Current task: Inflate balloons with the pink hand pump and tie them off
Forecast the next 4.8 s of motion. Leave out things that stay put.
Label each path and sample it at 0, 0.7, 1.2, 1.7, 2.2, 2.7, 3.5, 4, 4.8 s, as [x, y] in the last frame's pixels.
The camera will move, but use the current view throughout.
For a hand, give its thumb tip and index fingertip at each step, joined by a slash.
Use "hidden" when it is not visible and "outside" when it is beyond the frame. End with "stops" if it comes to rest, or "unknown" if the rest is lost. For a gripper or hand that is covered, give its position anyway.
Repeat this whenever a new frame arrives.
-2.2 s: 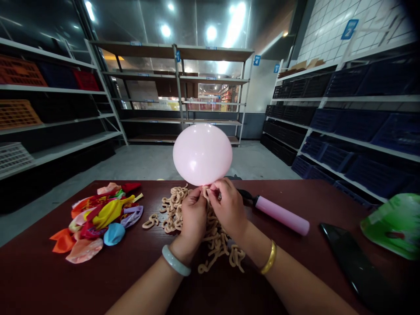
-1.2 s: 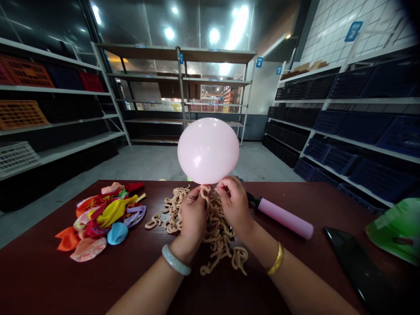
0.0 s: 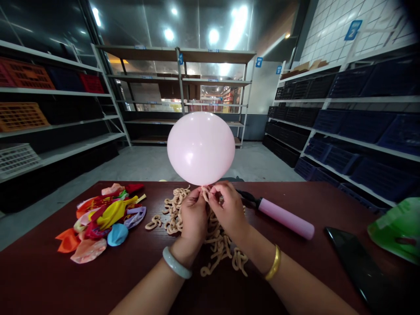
pale pink balloon: [201, 149] [204, 150] [192, 146] [197, 148] [212, 156] [198, 156] [201, 158] [198, 157] [208, 147]
tan curly balloon clip: [205, 194] [209, 197] [208, 198] [207, 196] [208, 192] [209, 193] [222, 197] [214, 193] hidden
left hand: [208, 189]/[211, 187] [209, 190]/[212, 187] [208, 190]/[211, 188] [207, 191]/[210, 189] [210, 190]/[214, 187] [209, 190]/[212, 187] [223, 192]/[222, 200] [214, 190]/[215, 197] [202, 187]/[206, 186]
right hand: [212, 193]/[211, 195] [214, 193]/[212, 197] [208, 193]/[211, 195] [208, 194]/[208, 195] [215, 193]/[212, 194] [210, 192]/[210, 191] [229, 180]/[228, 181] [214, 188]/[212, 193] [215, 158]/[215, 160]

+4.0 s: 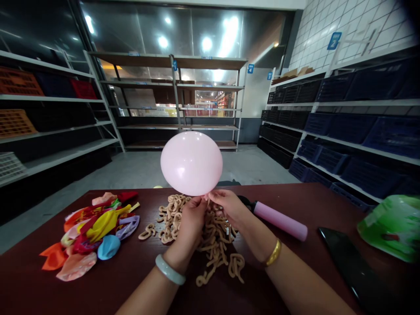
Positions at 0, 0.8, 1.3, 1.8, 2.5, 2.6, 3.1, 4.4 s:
pale pink balloon: [192, 164] [201, 153] [256, 179] stops
red balloon: [128, 196] [128, 196] [128, 196] [136, 188] [203, 187] [214, 195] [201, 201] [181, 189]
pink hand pump: [276, 219] [276, 219] [276, 219] [276, 219] [276, 219] [276, 219] [276, 219] [226, 211]
left hand: [209, 196]/[210, 203] [197, 193]/[201, 192] [171, 193]/[178, 187] [148, 189]/[155, 182] [196, 193]/[194, 181] [205, 202]/[212, 194] [205, 194]/[208, 197] [182, 188]/[183, 187]
right hand: [208, 194]/[207, 199] [209, 163]/[210, 164] [181, 190]/[174, 192] [125, 185]/[132, 191] [190, 177]/[195, 186] [204, 184]/[209, 193] [247, 190]/[247, 185] [223, 222]/[230, 212]

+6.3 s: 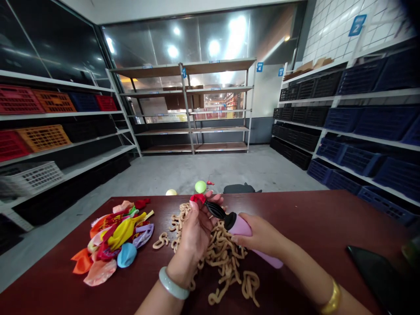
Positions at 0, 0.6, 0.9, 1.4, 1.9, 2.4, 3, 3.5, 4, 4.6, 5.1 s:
red balloon: [198, 199] [198, 201] [196, 201] [189, 204] [144, 195] [169, 193] [183, 196] [179, 203] [133, 198] [168, 195] [147, 197]
pink hand pump: [241, 227] [242, 230] [241, 229] [232, 227] [231, 223] [235, 225] [236, 224] [232, 232] [235, 234] [228, 234] [235, 237]
left hand: [196, 201]/[209, 195] [211, 204]/[216, 204] [208, 204]/[213, 196] [200, 202]/[203, 203] [163, 195]/[166, 197] [183, 198]/[188, 200] [200, 201]/[202, 196] [193, 199]/[197, 205] [155, 196]/[157, 202] [189, 201]/[189, 207] [172, 197]/[173, 205]
right hand: [233, 240]/[237, 228] [235, 242]/[236, 228] [233, 240]/[237, 227] [234, 244]/[234, 219] [240, 234]/[238, 217] [238, 234]/[244, 224] [237, 239]/[239, 225] [233, 248]/[229, 232] [241, 253]/[239, 238] [233, 252]/[229, 234] [241, 255]/[241, 241]

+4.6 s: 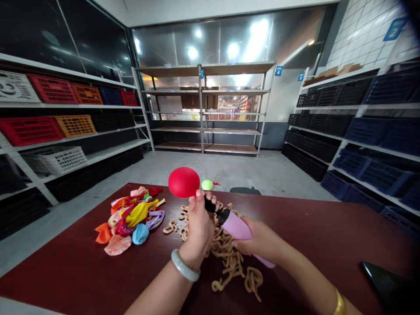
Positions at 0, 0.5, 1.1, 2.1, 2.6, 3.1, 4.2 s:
red balloon: [184, 183] [165, 183] [169, 181] [179, 185] [151, 181] [181, 183] [171, 177]
pink hand pump: [236, 226] [243, 230] [233, 226] [236, 223] [243, 216] [237, 222] [232, 223]
left hand: [202, 190]/[202, 197] [187, 186]/[186, 193] [192, 188]/[192, 195] [204, 193]/[205, 199] [180, 183]/[179, 189] [208, 194]/[209, 200] [199, 190]/[199, 196]
right hand: [240, 245]/[236, 229] [247, 250]/[247, 237] [235, 240]/[237, 223] [236, 232]/[242, 222] [244, 226]/[252, 217] [237, 232]/[244, 221] [233, 237]/[237, 219]

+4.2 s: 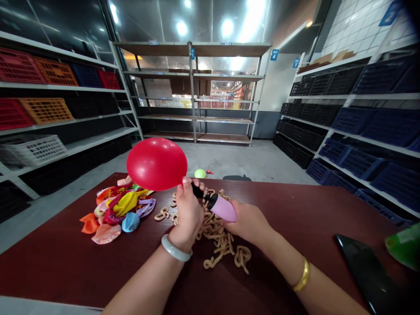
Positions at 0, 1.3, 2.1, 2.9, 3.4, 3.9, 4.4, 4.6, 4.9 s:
red balloon: [157, 164] [129, 166] [167, 167] [147, 168] [146, 165] [132, 164] [166, 164] [148, 159] [113, 168]
pink hand pump: [222, 208] [226, 208] [228, 209] [230, 209] [225, 208] [232, 208] [228, 210] stops
left hand: [189, 176]/[189, 183] [170, 172]/[169, 177] [200, 181]/[200, 188] [186, 178]/[186, 185] [186, 176]/[186, 183] [175, 173]/[174, 180] [200, 182]/[200, 189] [187, 176]/[188, 182] [158, 169]/[162, 175]
right hand: [224, 221]/[228, 204] [228, 220]/[233, 206] [230, 221]/[233, 208] [231, 219]/[237, 208] [227, 222]/[230, 207] [234, 220]/[238, 210] [229, 222]/[233, 209] stops

